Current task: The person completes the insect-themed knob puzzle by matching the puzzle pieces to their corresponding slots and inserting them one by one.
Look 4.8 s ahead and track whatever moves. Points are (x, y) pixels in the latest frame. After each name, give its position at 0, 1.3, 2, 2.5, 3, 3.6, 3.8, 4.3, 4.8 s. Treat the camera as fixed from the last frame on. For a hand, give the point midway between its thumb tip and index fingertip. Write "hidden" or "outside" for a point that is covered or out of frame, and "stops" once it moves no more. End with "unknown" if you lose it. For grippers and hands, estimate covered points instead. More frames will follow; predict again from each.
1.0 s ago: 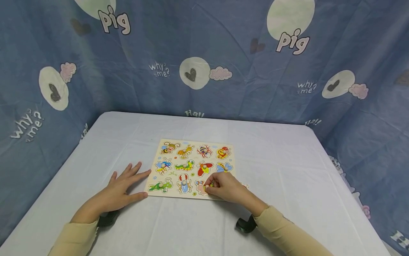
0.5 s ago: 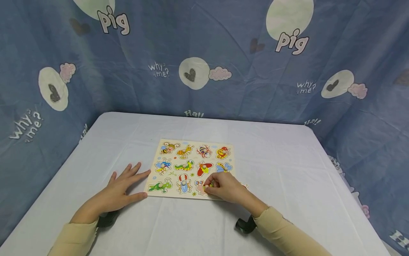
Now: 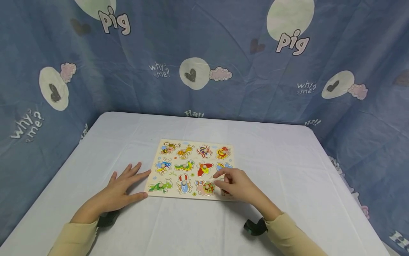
right hand: (208, 181) (237, 191) (240, 191) (243, 187) stops

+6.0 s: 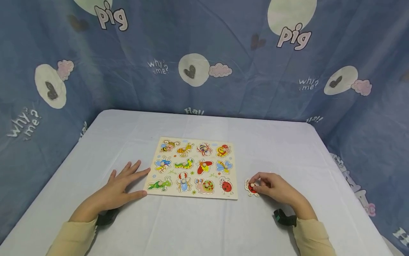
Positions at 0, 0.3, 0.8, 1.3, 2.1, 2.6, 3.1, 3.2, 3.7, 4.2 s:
ladybug puzzle piece: (252, 188) (253, 187) (252, 185) (251, 184) (245, 183) (236, 186) (229, 184) (228, 184) (227, 186) hidden
right hand: (245, 186) (245, 185) (245, 183) (245, 181) (238, 181) (230, 183) (222, 183) (221, 183) (219, 184) unknown

